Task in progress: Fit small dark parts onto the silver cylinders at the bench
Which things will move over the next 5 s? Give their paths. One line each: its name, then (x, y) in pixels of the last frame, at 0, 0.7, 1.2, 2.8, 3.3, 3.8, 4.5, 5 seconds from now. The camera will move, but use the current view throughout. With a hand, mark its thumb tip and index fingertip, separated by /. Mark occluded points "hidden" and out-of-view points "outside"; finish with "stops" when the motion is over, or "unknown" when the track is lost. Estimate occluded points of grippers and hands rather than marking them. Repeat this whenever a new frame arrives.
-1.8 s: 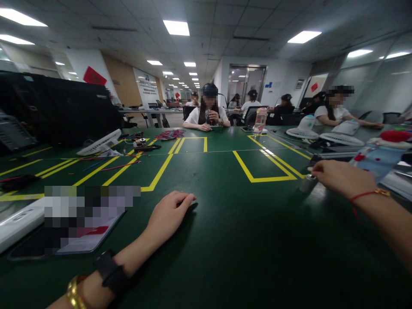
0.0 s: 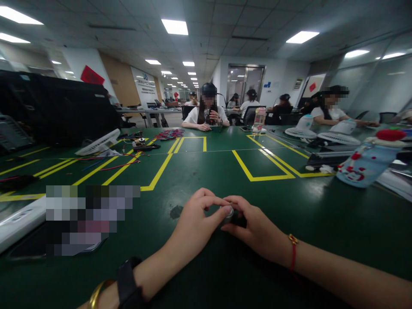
silver metal cylinder: (229, 215) (234, 213) hidden (309, 186) (261, 187) (227, 214) (234, 213) (300, 183)
small dark ring-shaped part: hidden hidden (224, 220) hidden hidden (227, 207) (225, 215) (223, 221)
left hand: (228, 205)/(230, 206) (228, 223)/(228, 219) (184, 187)/(185, 186) (188, 192)/(190, 192) (189, 192)/(191, 191) (221, 207)/(227, 206) (224, 219)/(226, 220) (194, 194)/(197, 195)
right hand: (227, 229)/(222, 203) (233, 226)/(231, 210) unknown

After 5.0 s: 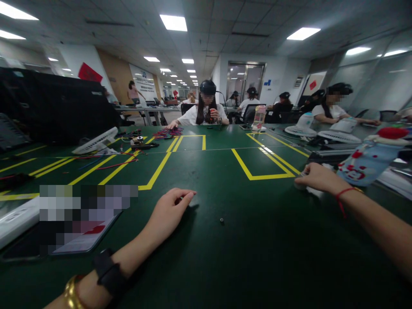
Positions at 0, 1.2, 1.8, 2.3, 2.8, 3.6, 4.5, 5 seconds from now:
silver metal cylinder: (301, 182) (302, 180) (301, 181) (232, 206) (229, 216) (232, 215) (300, 182) (300, 182)
left hand: (192, 194)/(196, 194) (196, 196)/(199, 199) (196, 197)/(199, 200) (197, 198)/(200, 200) (226, 209)/(232, 206) (223, 224)/(224, 216) (193, 197)/(194, 198) (194, 197)/(195, 200)
right hand: (297, 179)/(306, 175) (306, 168)/(308, 170) (298, 173)/(308, 171) (242, 206)/(232, 193) (226, 233)/(224, 196) (231, 227)/(229, 210) (234, 215)/(228, 221) (239, 216)/(237, 207)

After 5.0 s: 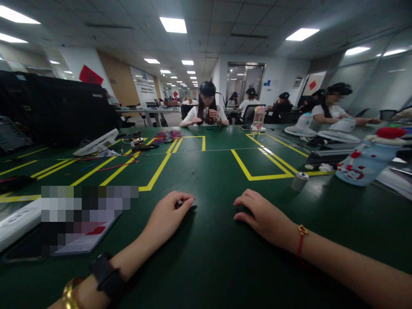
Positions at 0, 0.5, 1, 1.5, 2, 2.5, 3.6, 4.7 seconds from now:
silver metal cylinder: (299, 181) (299, 181) (299, 181) (299, 181) (285, 175) (223, 217) (256, 190) (298, 183)
small dark ring-shaped part: hidden hidden hidden hidden hidden (223, 210) (222, 221) (301, 174)
left hand: (193, 198)/(194, 200) (193, 198)/(194, 201) (193, 198)/(194, 201) (193, 199)/(195, 201) (193, 199)/(195, 201) (198, 198)/(202, 198) (216, 215)/(218, 206) (194, 197)/(196, 201)
right hand: (237, 216)/(236, 207) (290, 163)/(288, 157) (298, 166)/(298, 162) (299, 170)/(300, 164) (284, 176)/(281, 166) (226, 231)/(219, 196) (253, 196)/(255, 188) (299, 170)/(302, 175)

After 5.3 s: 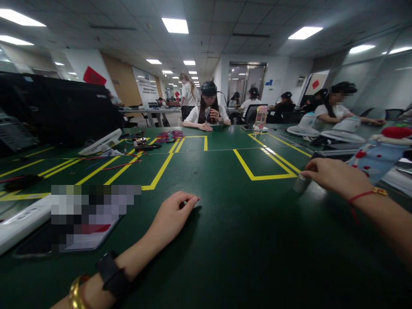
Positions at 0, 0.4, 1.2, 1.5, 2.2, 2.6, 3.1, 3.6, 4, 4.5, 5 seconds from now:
silver metal cylinder: (301, 184) (283, 192) (229, 215) (236, 214) (299, 180) (299, 181) (299, 181) (299, 181) (299, 181) (299, 181) (258, 184)
small dark ring-shaped part: hidden hidden hidden (222, 213) (224, 223) (266, 196) (304, 172) hidden hidden hidden hidden
left hand: (197, 197)/(199, 201) (197, 198)/(199, 202) (227, 208)/(230, 206) (222, 214)/(224, 213) (193, 193)/(194, 194) (195, 196)/(197, 199) stops

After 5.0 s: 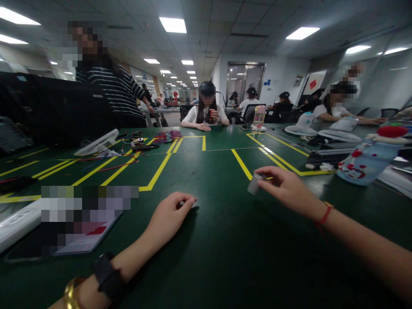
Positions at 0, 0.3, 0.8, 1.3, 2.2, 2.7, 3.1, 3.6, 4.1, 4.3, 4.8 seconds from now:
silver metal cylinder: (255, 184) (224, 216) (229, 215) (247, 202) (278, 189) (291, 183) (291, 183) (271, 182) (224, 219) (227, 218) (235, 215)
small dark ring-shaped part: hidden (225, 207) (224, 203) (225, 224) hidden hidden hidden hidden (224, 213) (224, 214) (223, 219)
left hand: (195, 198)/(196, 202) (196, 198)/(198, 200) (221, 205)/(223, 205) (216, 215)/(219, 208) (196, 199)/(200, 199) (197, 200)/(200, 200) (197, 200)/(200, 201) (198, 200)/(200, 201) (210, 204)/(214, 199) (225, 206)/(229, 207) (224, 223)/(225, 214)
right hand: (262, 183)/(257, 174) (230, 226)/(220, 203) (231, 226)/(226, 207) (246, 207)/(247, 195) (266, 181)/(268, 184) (297, 172)/(300, 175) (294, 171)/(300, 175) (272, 181)/(269, 173) (227, 234)/(223, 196) (227, 232)/(223, 201) (234, 219)/(232, 203)

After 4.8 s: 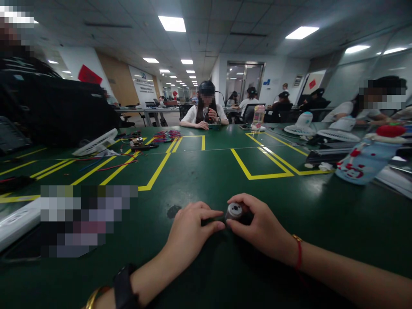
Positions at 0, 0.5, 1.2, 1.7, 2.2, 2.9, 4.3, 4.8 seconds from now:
silver metal cylinder: (234, 215) (264, 198) (292, 182) (292, 182) (292, 182) (262, 177) (285, 175) (297, 182)
small dark ring-shaped part: (222, 218) (222, 223) (222, 223) (222, 223) (222, 223) (222, 223) (222, 223) (268, 194)
left hand: (223, 222)/(224, 213) (189, 190)/(191, 193) (190, 191)/(193, 196) (190, 192)/(193, 196) (190, 192)/(193, 197) (191, 192)/(194, 197) (188, 190)/(190, 192) (187, 192)/(189, 195)
right hand: (233, 218)/(232, 202) (271, 180)/(277, 167) (295, 170)/(299, 174) (293, 170)/(301, 173) (294, 170)/(298, 171) (266, 177)/(263, 168) (277, 178)/(285, 172) (229, 222)/(222, 216)

